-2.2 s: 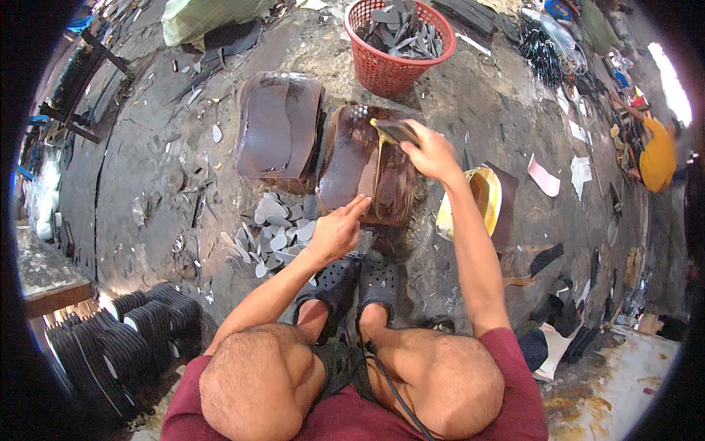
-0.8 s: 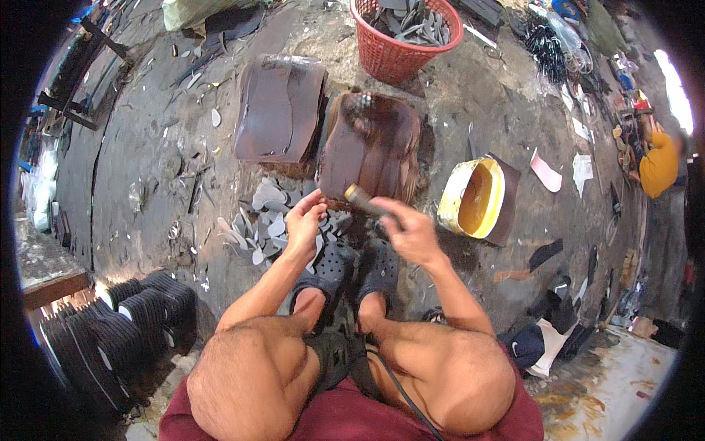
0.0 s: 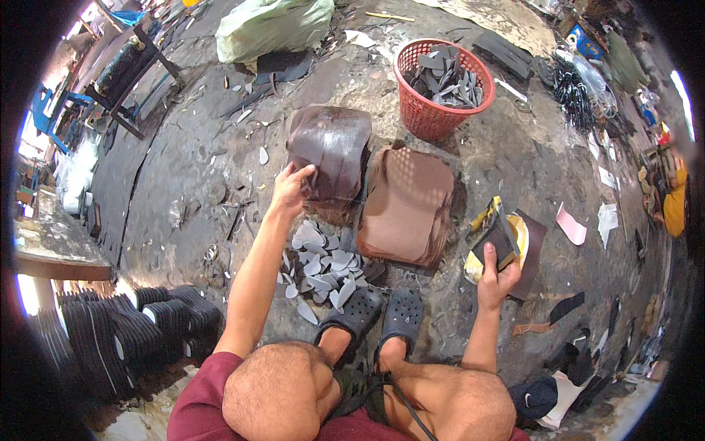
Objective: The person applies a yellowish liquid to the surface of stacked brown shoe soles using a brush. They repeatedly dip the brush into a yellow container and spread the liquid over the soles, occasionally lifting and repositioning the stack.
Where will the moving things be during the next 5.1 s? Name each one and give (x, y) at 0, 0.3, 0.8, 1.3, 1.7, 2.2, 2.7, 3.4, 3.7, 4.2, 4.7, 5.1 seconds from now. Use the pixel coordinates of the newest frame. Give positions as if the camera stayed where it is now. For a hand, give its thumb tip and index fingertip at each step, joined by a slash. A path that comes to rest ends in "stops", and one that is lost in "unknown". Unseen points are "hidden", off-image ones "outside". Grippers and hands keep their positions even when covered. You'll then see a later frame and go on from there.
dark flat glue spreader: (495, 236) (503, 240) (545, 247) (513, 248) (525, 296) (526, 182) (425, 178) (404, 149) (375, 201) (344, 252) (413, 191) (405, 185)
left hand: (313, 166)/(309, 159) (305, 171)/(302, 165) (279, 189)/(295, 195) (303, 211)/(302, 210) (373, 231)/(360, 195) (385, 260)/(399, 238) (386, 270)/(400, 249) (388, 258)/(405, 237) (392, 267)/(406, 246) (407, 313)/(425, 303) (401, 273)/(416, 254) (393, 275)/(412, 256)
right hand: (490, 245)/(501, 230) (500, 249)/(506, 242) (544, 252)/(556, 247) (513, 258)/(527, 246) (535, 301)/(540, 281) (532, 194)/(540, 171) (424, 184)/(436, 169) (410, 165)/(400, 151) (388, 206)/(379, 196) (368, 260)/(361, 245) (434, 191)/(415, 179) (421, 183)/(404, 182)

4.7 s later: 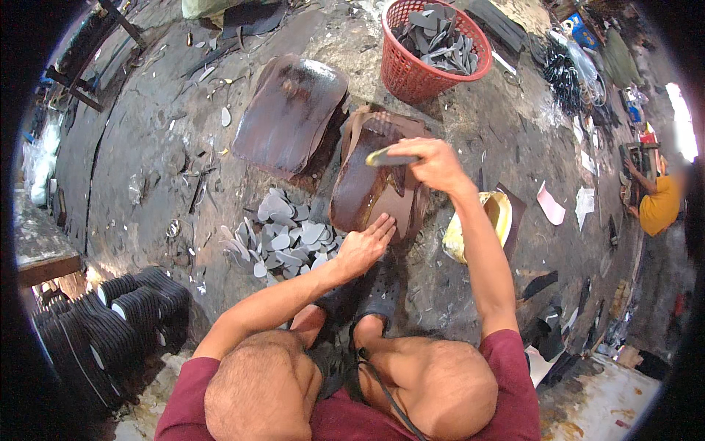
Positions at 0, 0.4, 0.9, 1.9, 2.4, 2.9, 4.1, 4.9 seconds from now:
dark flat glue spreader: (392, 158) (382, 149) (428, 151) (385, 229) (404, 115) (367, 220) (481, 200) (400, 125)
brown sole sheet: (378, 176) (378, 176) (378, 176) (378, 176) (378, 176) (378, 176) (284, 113) (292, 116)
left hand: (375, 245)/(392, 225) (367, 246)/(388, 226) (372, 234)/(389, 216) (322, 204)/(326, 183) (327, 205)/(327, 185) (322, 206)/(326, 187) (250, 139)/(243, 121) (360, 234)/(377, 217)
right hand: (416, 159)/(395, 145) (399, 148)/(381, 146) (429, 167)/(429, 149) (403, 235)/(400, 216) (410, 124)/(404, 110) (375, 233)/(361, 217) (478, 208)/(488, 201) (413, 145)/(413, 125)

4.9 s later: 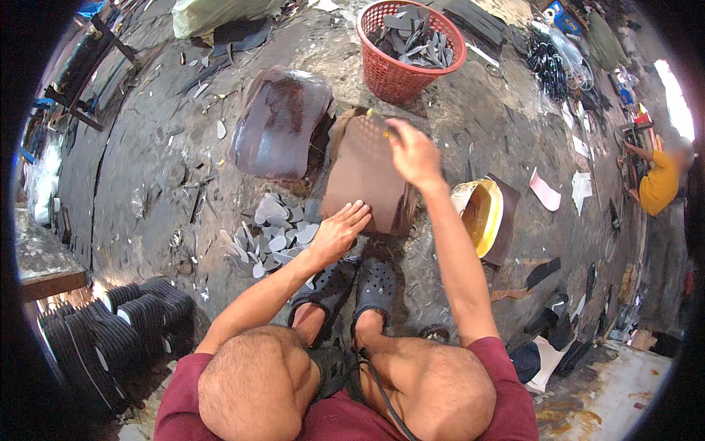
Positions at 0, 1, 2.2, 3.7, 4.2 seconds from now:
dark flat glue spreader: (382, 123) (340, 122) (330, 199) (419, 145) (414, 143)
left hand: (354, 233)/(369, 215) (352, 237)/(370, 215) (372, 261)/(387, 242) (362, 237)/(380, 221) (361, 226)/(381, 209)
right hand: (396, 141)/(395, 123) (354, 130)/(346, 124) (343, 204)/(338, 196) (426, 163)/(416, 148) (418, 159)/(418, 141)

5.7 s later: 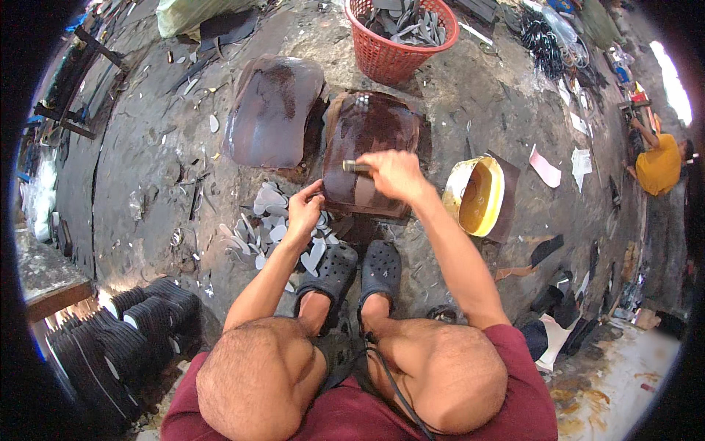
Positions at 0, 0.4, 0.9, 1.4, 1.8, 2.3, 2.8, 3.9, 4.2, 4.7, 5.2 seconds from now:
dark flat glue spreader: (358, 166) (365, 213) (459, 170) (456, 178) (461, 181) (377, 114) (375, 94) (483, 189) (509, 223) (482, 140) (399, 124)
brown sole sheet: (371, 151) (371, 151) (372, 142) (278, 110) stops
left hand: (321, 198)/(320, 181) (320, 196)/(323, 180) (342, 162)/(327, 141) (242, 140)/(228, 128) (237, 145)/(224, 134) (343, 205)/(357, 179) (357, 206)/(359, 219) (349, 211)/(362, 194) (346, 207)/(358, 189) (346, 211)/(359, 193) (353, 218)/(365, 196)
right hand: (374, 173)/(361, 164) (370, 225)/(355, 210) (454, 180)/(464, 165) (453, 185)/(461, 172) (454, 187)/(467, 171) (393, 133)/(387, 111) (374, 82)/(374, 87) (483, 197)/(496, 189) (519, 226)/(527, 213) (484, 152)/(493, 133) (393, 131)/(407, 119)

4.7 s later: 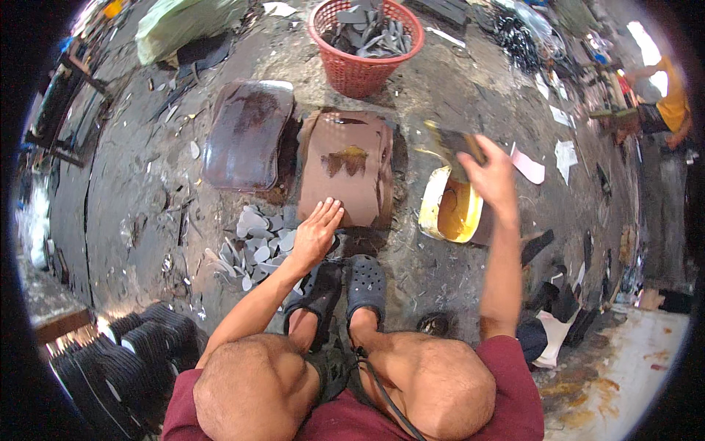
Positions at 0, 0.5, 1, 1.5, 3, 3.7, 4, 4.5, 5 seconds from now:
dark flat glue spreader: (457, 146) (374, 138) (298, 227) (318, 171) (386, 164) (375, 200) (364, 226) (354, 118) (349, 221)
left hand: (328, 228)/(339, 209) (336, 234)/(346, 212) (338, 240)/(348, 215) (348, 249)/(361, 223) (352, 232)/(365, 216) (315, 223)/(315, 206) (308, 225)/(303, 208) (318, 230)/(310, 210) (313, 230)/(309, 210)
right hand: (459, 158)/(468, 137) (368, 146)/(381, 132) (318, 205)/(298, 210) (337, 172)/(322, 164) (396, 161)/(386, 148) (386, 209)/(374, 196) (378, 229)/(372, 214) (365, 129)/(352, 116) (357, 229)/(340, 219)

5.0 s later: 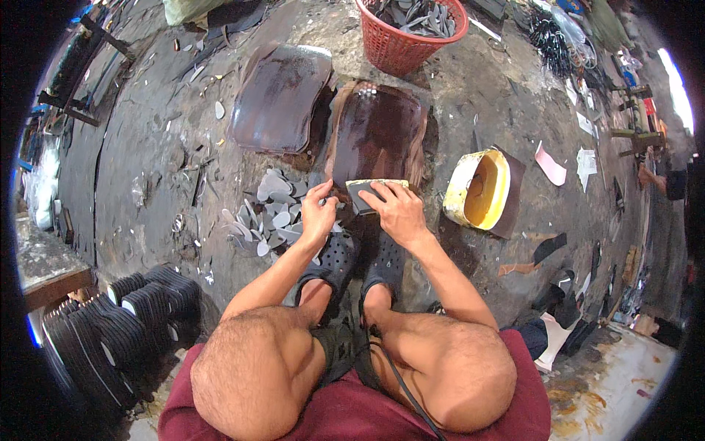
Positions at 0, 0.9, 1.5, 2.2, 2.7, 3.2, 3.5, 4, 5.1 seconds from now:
dark flat glue spreader: (372, 194) (481, 159) (466, 164) (403, 88) (420, 112) (343, 97) (347, 106) (320, 175) (409, 87)
brown sole sheet: (377, 139) (381, 142) (281, 96) stops
left hand: (334, 201)/(330, 181) (365, 171)/(347, 158) (254, 128)/(243, 121) (354, 203)/(367, 180) (355, 213)/(370, 188) (356, 214)/(370, 190) (358, 209)/(373, 183) (372, 209)/(380, 185) (368, 208)/(383, 188)
right hand: (380, 204)/(364, 191) (474, 175)/(481, 156) (458, 175)/(466, 156) (406, 100)/(411, 84) (412, 119)/(424, 112) (357, 105)/(346, 99) (371, 114)/(357, 105) (341, 168)/(334, 164) (419, 106)/(409, 90)

